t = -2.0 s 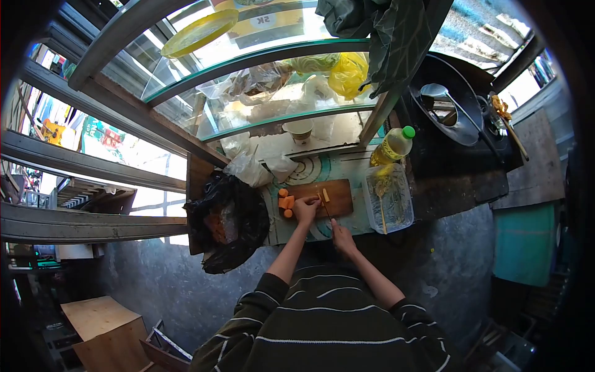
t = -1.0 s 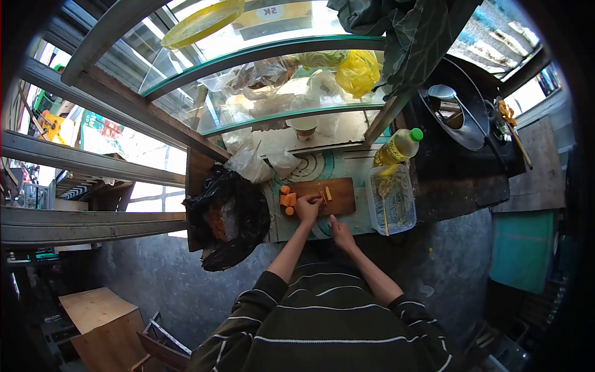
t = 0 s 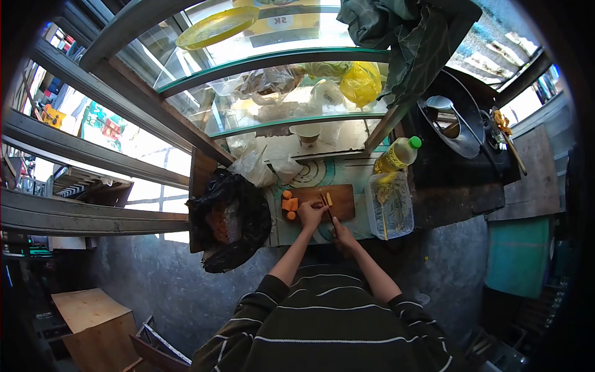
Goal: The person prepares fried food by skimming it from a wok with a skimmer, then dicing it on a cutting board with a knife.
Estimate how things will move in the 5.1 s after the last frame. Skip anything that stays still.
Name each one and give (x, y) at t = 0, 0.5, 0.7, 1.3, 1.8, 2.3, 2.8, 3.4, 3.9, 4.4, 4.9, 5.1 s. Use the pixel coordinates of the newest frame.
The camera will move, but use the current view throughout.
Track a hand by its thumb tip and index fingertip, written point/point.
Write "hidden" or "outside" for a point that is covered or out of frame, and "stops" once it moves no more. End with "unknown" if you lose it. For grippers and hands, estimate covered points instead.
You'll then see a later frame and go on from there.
kitchen knife: (329, 211) (327, 217) (337, 213) (343, 216) (343, 217) (339, 213) (337, 209) (337, 209) (337, 210) (337, 214) (336, 215) (335, 209)
left hand: (326, 206)/(320, 201) (315, 205)/(311, 196) (314, 204)/(309, 191) (316, 202)/(317, 192) (328, 208)/(329, 204) stops
right hand: (335, 218)/(338, 236) (338, 225)/(342, 243) (343, 225)/(344, 241) (347, 226)/(345, 237) (346, 230)/(344, 243) (344, 223)/(341, 235) (343, 219)/(342, 230) (342, 219)/(342, 232) (342, 220)/(342, 232) (342, 223)/(342, 235) (342, 223)/(342, 235) (341, 217)/(341, 230)

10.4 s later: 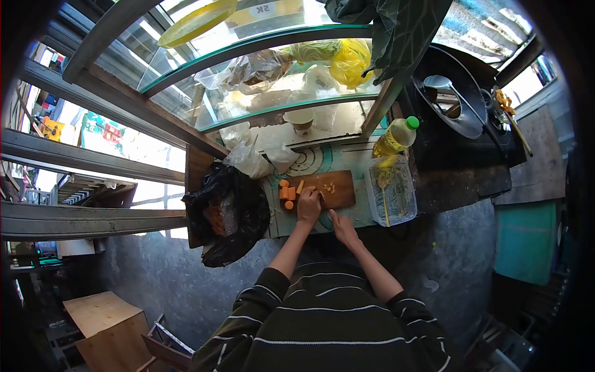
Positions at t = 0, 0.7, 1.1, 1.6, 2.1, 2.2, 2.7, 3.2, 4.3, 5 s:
kitchen knife: (325, 203) (326, 205) (328, 200) (325, 203) (340, 203) (343, 203) (351, 206) (338, 200) (332, 201) (331, 198)
orange carrot piece: (317, 191) (317, 191) (318, 191) (318, 191) (333, 188) stops
carrot slice: (305, 190) (305, 190) (305, 190) (305, 190) (305, 190) (305, 190) (309, 189) (313, 188) (322, 191) (323, 190)
left hand: (317, 196)/(317, 193) (317, 195)/(317, 193) (318, 197)/(318, 193) (318, 196)/(318, 193) (330, 191)/(326, 187) (337, 191)/(331, 183) (333, 184)/(329, 181) (311, 193)/(309, 187) (322, 194)/(325, 189) (322, 192)/(324, 190)
right hand: (331, 209)/(335, 223) (332, 212)/(334, 224) (333, 208)/(338, 227) (332, 210)/(336, 230) (345, 211)/(349, 216) (347, 211)/(352, 216) (358, 224)/(363, 228) (343, 211)/(343, 225) (338, 210)/(339, 220) (336, 207)/(337, 217)

